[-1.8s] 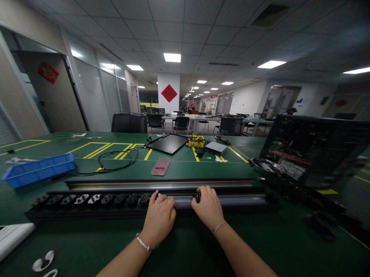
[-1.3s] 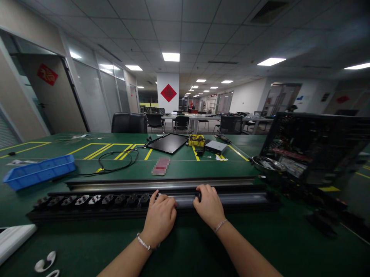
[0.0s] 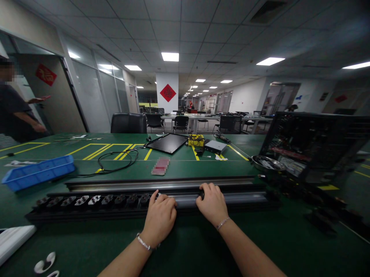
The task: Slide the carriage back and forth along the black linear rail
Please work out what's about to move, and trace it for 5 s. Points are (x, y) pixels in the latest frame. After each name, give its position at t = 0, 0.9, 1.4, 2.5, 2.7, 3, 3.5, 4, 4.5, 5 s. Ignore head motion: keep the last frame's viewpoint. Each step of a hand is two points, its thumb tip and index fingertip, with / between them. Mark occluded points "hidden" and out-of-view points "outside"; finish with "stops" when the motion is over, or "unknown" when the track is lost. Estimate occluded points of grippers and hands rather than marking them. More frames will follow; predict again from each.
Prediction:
black plastic carriage module: (202, 195) (206, 193) (207, 193) (212, 192) (215, 193) (216, 193) (219, 193) (221, 194) (223, 193) (225, 192)
right hand: (202, 196)/(200, 190) (207, 196)/(202, 190) (206, 196)/(206, 192) (213, 195)/(209, 190) (211, 195)/(217, 191) (212, 197)/(218, 191) (217, 197)/(219, 191) (217, 196)/(223, 190) (219, 197)/(223, 191) (227, 197)/(224, 191)

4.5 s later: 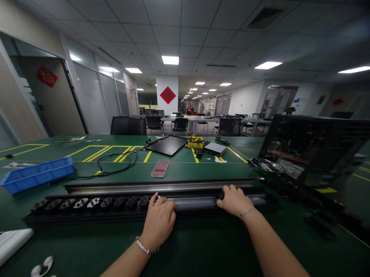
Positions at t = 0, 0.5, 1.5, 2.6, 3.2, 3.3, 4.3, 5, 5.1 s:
black plastic carriage module: (222, 195) (225, 194) (229, 194) (234, 194) (236, 198) (237, 198) (239, 196) stops
right hand: (218, 200)/(223, 193) (226, 199)/(224, 194) (225, 199)/(229, 193) (229, 198)/(235, 193) (231, 198)/(235, 193) (231, 198)/(236, 193) (235, 198)/(236, 193) stops

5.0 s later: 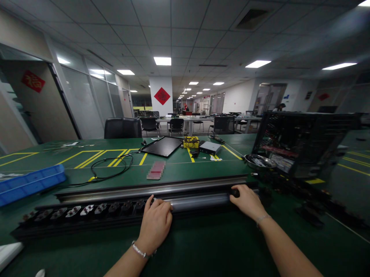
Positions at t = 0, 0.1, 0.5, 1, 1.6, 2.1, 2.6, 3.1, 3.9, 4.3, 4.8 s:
black plastic carriage module: (235, 192) (236, 192) (237, 191) (240, 192) (242, 192) (242, 192) (243, 192) (243, 192) (245, 190) (248, 191) (249, 191)
right hand: (232, 195)/(232, 189) (232, 195)/(232, 189) (234, 194)/(233, 186) (235, 194)/(238, 188) (237, 194)/(238, 188) (237, 194)/(237, 188) (238, 194)/(238, 187) (239, 194)/(240, 187) (242, 194)/(241, 185) (243, 193)/(245, 187) (243, 193)/(246, 187)

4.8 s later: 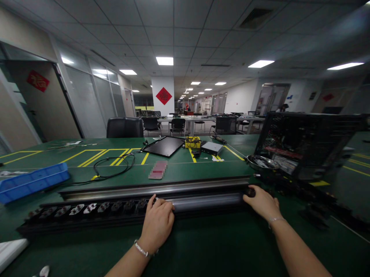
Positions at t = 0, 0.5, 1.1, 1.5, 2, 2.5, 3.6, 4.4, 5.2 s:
black plastic carriage module: (251, 192) (254, 191) (255, 192) (258, 192) (259, 191) (261, 191) (271, 192) (295, 197) hidden
left hand: (169, 210)/(174, 213) (169, 209)/(174, 213) (169, 210)/(174, 213) (169, 210)/(174, 213) (170, 210)/(174, 213) (169, 209)/(174, 213) (169, 210)/(174, 213) (169, 210)/(174, 213) (169, 209)/(175, 205)
right hand: (245, 194)/(249, 188) (250, 194)/(252, 187) (251, 193)/(252, 187) (253, 193)/(254, 187) (254, 193)/(257, 186) (256, 192)/(259, 186) (264, 192)/(268, 188) (285, 195)/(292, 191) (268, 187)/(280, 179)

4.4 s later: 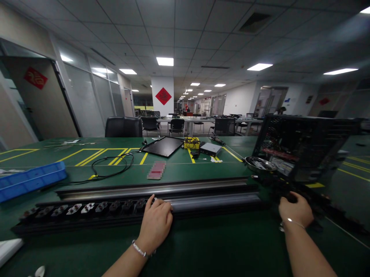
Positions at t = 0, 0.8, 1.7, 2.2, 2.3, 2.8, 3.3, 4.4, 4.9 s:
black plastic carriage module: hidden hidden hidden hidden hidden (162, 200) (167, 200) (176, 201) (178, 201)
left hand: (168, 210)/(172, 213) (167, 210)/(174, 206) (160, 200)/(163, 193) (159, 202)/(162, 194) (159, 202)/(162, 195) (159, 202)/(164, 195) (165, 203)/(167, 193) (167, 210)/(169, 199) (169, 217)/(170, 199)
right hand: (281, 196)/(288, 192) (266, 188)/(277, 181) (161, 201)/(158, 200) (162, 201)/(158, 199) (162, 201)/(159, 199) (163, 201)/(160, 200) (168, 200)/(164, 200) (174, 201)/(178, 198) (175, 201)/(181, 197)

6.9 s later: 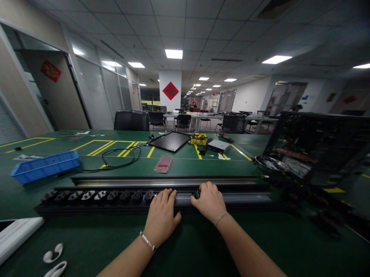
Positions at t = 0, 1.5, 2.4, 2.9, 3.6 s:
black plastic carriage module: (197, 194) (203, 194) (208, 195) (210, 194) (213, 194)
right hand: (194, 197)/(200, 192) (197, 197)/(207, 190) (202, 196)/(207, 192) (204, 196)/(208, 191) (210, 196)/(209, 190)

